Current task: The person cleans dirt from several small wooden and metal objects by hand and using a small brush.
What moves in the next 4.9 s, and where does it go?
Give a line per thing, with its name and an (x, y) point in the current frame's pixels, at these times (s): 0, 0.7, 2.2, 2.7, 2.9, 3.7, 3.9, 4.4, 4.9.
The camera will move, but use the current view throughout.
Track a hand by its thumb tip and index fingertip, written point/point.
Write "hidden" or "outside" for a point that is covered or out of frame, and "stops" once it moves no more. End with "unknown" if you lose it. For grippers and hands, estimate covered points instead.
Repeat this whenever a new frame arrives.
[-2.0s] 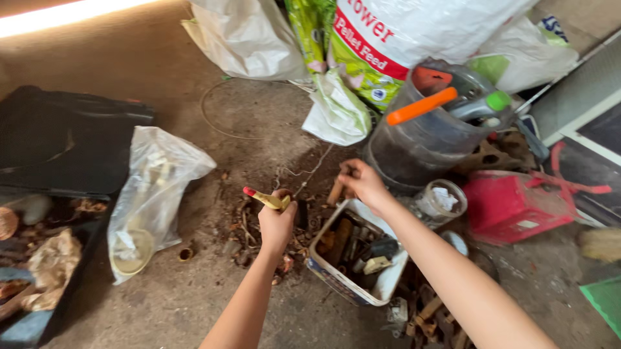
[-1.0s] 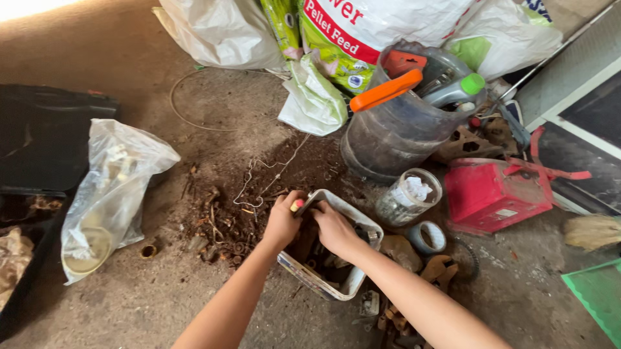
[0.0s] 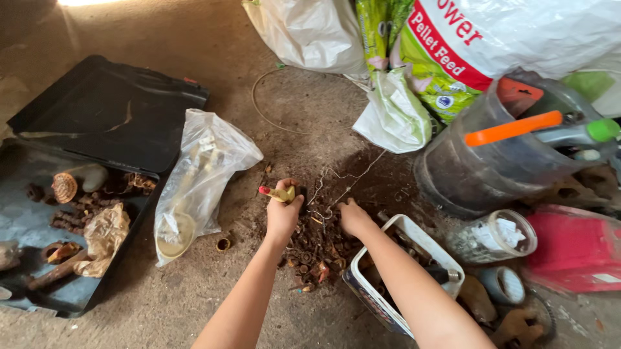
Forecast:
small paintbrush with red-tipped yellow handle: (283, 195) (275, 195) (261, 177) (274, 180) (298, 187) (298, 184) (278, 183) (267, 183) (296, 193)
short metal socket piece: hidden (318, 229) (328, 197) (331, 193) (334, 195) (342, 203) (339, 203) (335, 205) (341, 197)
left hand: (302, 197)/(296, 186) (295, 196)/(290, 184) (280, 173)/(280, 165) (292, 170)/(290, 161) (317, 183)/(320, 175) (317, 182)/(318, 174) (298, 173)/(295, 165) (286, 172)/(282, 165) (319, 183)/(315, 172)
right hand: (354, 218)/(339, 203) (315, 234)/(324, 233) (328, 191)/(321, 181) (330, 194)/(324, 186) (341, 191)/(334, 178) (337, 191)/(329, 183) (335, 195)/(329, 190) (335, 198)/(329, 186) (343, 189)/(338, 191)

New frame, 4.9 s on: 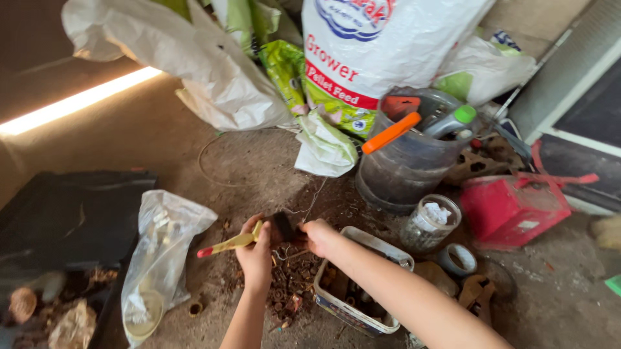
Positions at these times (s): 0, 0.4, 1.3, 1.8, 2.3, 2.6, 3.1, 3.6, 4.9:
small paintbrush with red-tipped yellow handle: (248, 238) (257, 241) (260, 242) (258, 233) (263, 242) (242, 242) (240, 241) (233, 245) (233, 253)
short metal socket piece: (301, 231) hidden hidden hidden hidden (343, 236) (356, 251) hidden hidden
left hand: (266, 223)/(261, 215) (275, 230)/(273, 222) (277, 231)/(275, 223) (276, 224)/(275, 216) (278, 231)/(276, 225) (259, 229)/(257, 224) (256, 227)/(254, 222) (251, 231)/(249, 227) (249, 238)/(249, 234)
right hand: (301, 223)/(296, 226) (306, 227)/(300, 229) (308, 231)/(300, 233) (300, 239)/(293, 229) (305, 242)/(304, 227) (341, 241)/(338, 232) (355, 240)/(358, 239) (311, 231)/(316, 225) (306, 275)/(306, 272)

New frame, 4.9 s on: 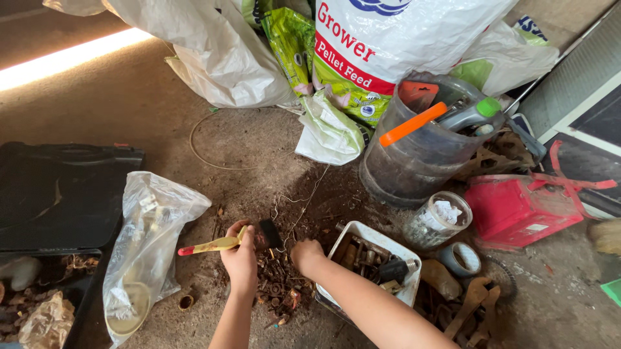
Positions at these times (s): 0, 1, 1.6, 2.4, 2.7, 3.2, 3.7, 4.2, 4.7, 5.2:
small paintbrush with red-tipped yellow handle: (231, 242) (238, 240) (211, 233) (232, 224) (233, 220) (242, 216) (232, 222) (258, 222) (322, 232) (324, 233)
white rectangular plastic tub: (371, 273) (371, 273) (371, 273) (371, 273) (371, 273) (371, 273) (371, 273) (371, 273) (356, 278) (357, 278)
thin rusty metal bolt: hidden (297, 232) (317, 217) (301, 197) (303, 196) (307, 218) (303, 207) (357, 228) (358, 255) hidden
left hand: (249, 227)/(248, 222) (258, 230)/(260, 222) (230, 217)/(227, 210) (251, 204)/(250, 194) (254, 204)/(254, 194) (267, 203)/(265, 194) (256, 207)/(257, 199) (281, 215)/(277, 206) (331, 237)/(328, 228) (333, 235)/(330, 223)
right hand: (305, 264)/(305, 260) (293, 236)/(285, 223) (316, 214)/(313, 209) (307, 196)/(304, 189) (306, 198)/(303, 188) (306, 214)/(296, 209) (305, 203)/(298, 194) (363, 217)/(359, 212) (365, 243)/(364, 243) (352, 235)/(355, 226)

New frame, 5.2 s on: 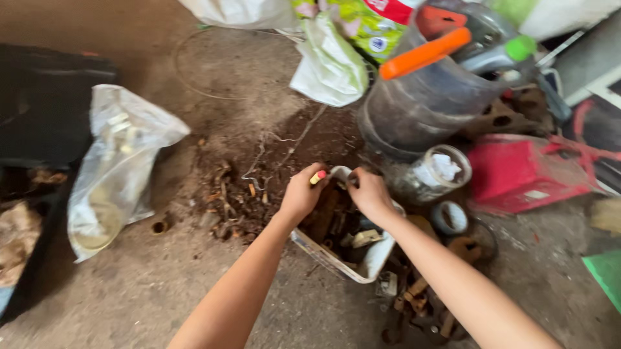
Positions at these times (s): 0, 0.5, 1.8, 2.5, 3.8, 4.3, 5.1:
small paintbrush with red-tipped yellow handle: (317, 178) (213, 161) (200, 170) (196, 165) (210, 161) (216, 165) (203, 150)
rusty brown rod: hidden hidden hidden (271, 165) (270, 166) (279, 172) (294, 166)
left hand: (327, 181)/(325, 169) (233, 163)/(232, 156) (222, 168)/(223, 163) (222, 161)/(223, 154) (234, 152)/(234, 146) (241, 157)/(245, 150) (228, 140)/(229, 136)
right hand: (347, 184)/(352, 176) (272, 193)/(267, 187) (264, 221)/(267, 218) (273, 167)/(269, 159) (275, 167)/(270, 160) (272, 171)/(264, 166) (296, 163)/(285, 161)

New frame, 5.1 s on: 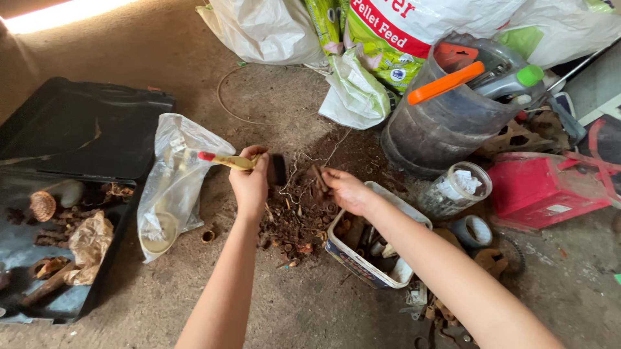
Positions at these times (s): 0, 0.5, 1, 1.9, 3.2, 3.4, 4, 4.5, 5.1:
small paintbrush with red-tipped yellow handle: (244, 163) (327, 172) (349, 180) (244, 182) (210, 171) (242, 176) (253, 178) (253, 175) (154, 82)
white rectangular plastic tub: (376, 237) (376, 237) (375, 228) (363, 228) stops
rusty brown rod: (319, 179) (368, 198) hidden hidden hidden hidden hidden hidden hidden
small dark rusty fitting: hidden hidden hidden hidden (282, 182) (292, 170) (313, 164) (309, 160) (269, 150)
left hand: (265, 155)/(266, 151) (336, 181)/(324, 187) (353, 190)/(343, 190) (261, 180)/(261, 185) (235, 162)/(236, 160) (263, 173)/(258, 161) (277, 172)/(275, 162) (277, 166)/(272, 158) (184, 86)/(187, 86)
right hand: (321, 176)/(311, 175) (372, 201)/(375, 200) (380, 200)/(387, 200) (312, 236)/(308, 217) (282, 184)/(278, 176) (294, 173)/(292, 163) (308, 168)/(309, 159) (307, 162)/(306, 153) (271, 144)/(266, 143)

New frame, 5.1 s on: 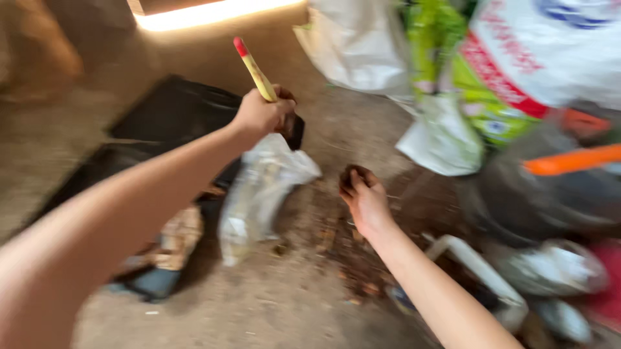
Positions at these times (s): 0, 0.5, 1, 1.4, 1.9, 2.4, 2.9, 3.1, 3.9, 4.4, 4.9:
small paintbrush with red-tipped yellow handle: (268, 93) (117, 163) (130, 165) (220, 166) (267, 193) (266, 199) (182, 155) (112, 154) (254, 180) (268, 194) (261, 198)
small dark rusty fitting: (351, 177) (208, 188) hidden hidden hidden hidden hidden hidden hidden hidden hidden
round brass cap: (279, 249) (279, 249) (279, 249) (279, 252) (339, 224) (324, 241) (242, 191) (162, 188) hidden hidden hidden
small rusty nut: hidden hidden hidden hidden hidden hidden hidden hidden (286, 264) (333, 238) (340, 226)
left hand: (293, 102)/(294, 102) (142, 154)/(145, 153) (156, 154)/(158, 151) (243, 159)/(245, 156) (288, 194)/(291, 193) (288, 203)/(290, 202) (206, 148)/(207, 147) (131, 141)/(133, 138) (271, 169)/(277, 174) (289, 188)/(291, 194) (279, 193)/(284, 199)
right hand: (356, 173)/(349, 170) (209, 182)/(207, 182) (287, 205)/(284, 202) (279, 260)/(281, 251) (349, 230)/(347, 216) (318, 248)/(335, 225) (236, 192)/(245, 181) (197, 184)/(209, 170) (287, 267)/(288, 261) (331, 241)/(336, 232) (345, 232)/(348, 226)

